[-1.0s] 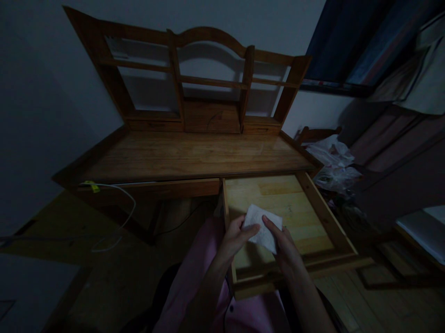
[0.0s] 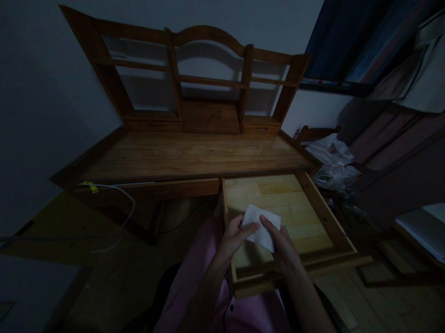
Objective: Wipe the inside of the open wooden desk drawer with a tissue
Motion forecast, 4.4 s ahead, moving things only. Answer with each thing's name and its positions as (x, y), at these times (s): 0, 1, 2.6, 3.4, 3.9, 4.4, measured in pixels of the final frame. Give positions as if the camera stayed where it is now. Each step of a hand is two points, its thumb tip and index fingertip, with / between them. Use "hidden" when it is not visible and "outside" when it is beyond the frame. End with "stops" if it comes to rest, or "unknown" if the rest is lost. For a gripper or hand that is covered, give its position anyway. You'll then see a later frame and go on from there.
white tissue: (261, 228) (274, 203) (231, 194) (250, 188) (246, 188) (230, 188)
left hand: (261, 224)/(257, 219) (239, 214)/(225, 204) unknown
right hand: (262, 216)/(256, 215) (275, 219)/(267, 203) (240, 207)/(225, 193) (262, 201)/(246, 189) (250, 198)/(244, 185) (234, 198)/(227, 186)

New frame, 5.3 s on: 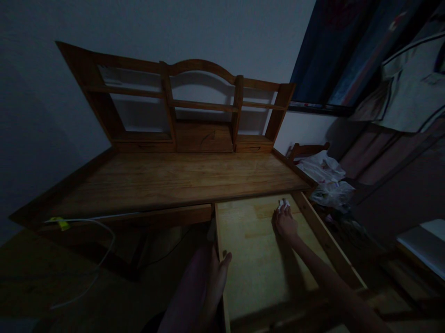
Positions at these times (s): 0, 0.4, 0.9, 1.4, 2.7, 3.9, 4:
white tissue: (284, 206) (234, 206) (241, 216) (290, 211) (292, 206) (292, 230) (293, 231)
right hand: (276, 212)/(282, 201) (234, 212)/(232, 201) (250, 226)/(241, 214) (288, 222)/(287, 208) (293, 215)/(290, 206) (294, 245)/(290, 231) (295, 245)/(290, 233)

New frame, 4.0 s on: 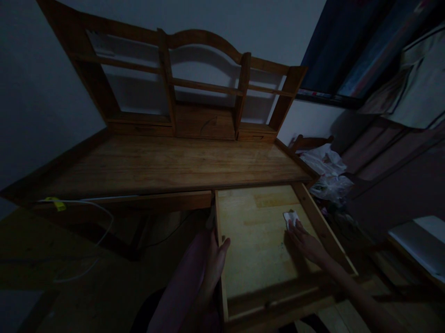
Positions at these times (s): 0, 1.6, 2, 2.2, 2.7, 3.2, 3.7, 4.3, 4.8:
white tissue: (291, 220) (290, 222) (287, 213) (284, 220) (291, 230) (292, 217) (286, 214) (285, 224) (291, 230)
right hand: (292, 233)/(288, 222) (293, 240)/(285, 232) (290, 230)/(280, 218) (287, 239)/(277, 229) (296, 251)/(284, 240) (295, 235)/(285, 224) (290, 231)/(280, 219) (292, 245)/(279, 234) (301, 249)/(286, 237)

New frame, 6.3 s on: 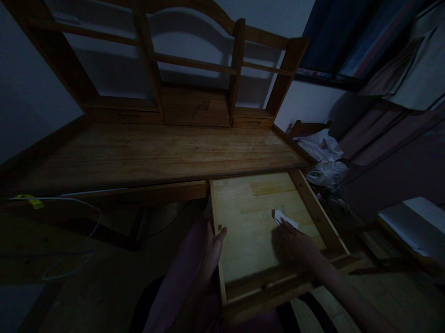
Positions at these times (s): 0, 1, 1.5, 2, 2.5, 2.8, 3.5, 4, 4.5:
white tissue: (284, 219) (287, 201) (280, 206) (282, 217) (285, 218) (289, 217) (285, 200) (281, 205) (281, 218)
right hand: (290, 240)/(277, 229) (292, 217)/(281, 205) (287, 225)/(275, 212) (290, 239)/(275, 223) (295, 241)/(277, 224) (299, 238)/(283, 222) (288, 215)/(280, 205) (286, 223)/(276, 212) (289, 239)/(277, 224)

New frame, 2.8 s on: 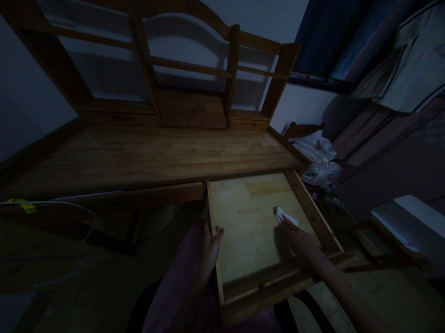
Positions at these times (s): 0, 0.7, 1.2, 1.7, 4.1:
white tissue: (286, 216) (281, 200) (277, 205) (278, 218) (282, 217)
right hand: (295, 237)/(279, 222) (284, 215)/(277, 205) (282, 223)/(272, 212) (285, 239)/(274, 224) (282, 231)/(275, 227)

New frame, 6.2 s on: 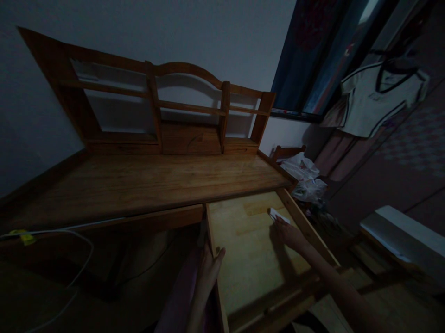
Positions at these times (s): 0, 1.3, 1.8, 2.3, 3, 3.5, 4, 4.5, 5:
white tissue: (278, 216) (272, 225) (274, 235) (275, 216) (281, 235) stops
right hand: (282, 229)/(274, 223) (277, 242)/(268, 231) (280, 254)/(269, 244) (278, 229)/(271, 222) (291, 254)/(277, 244) (286, 257)/(275, 249) stops

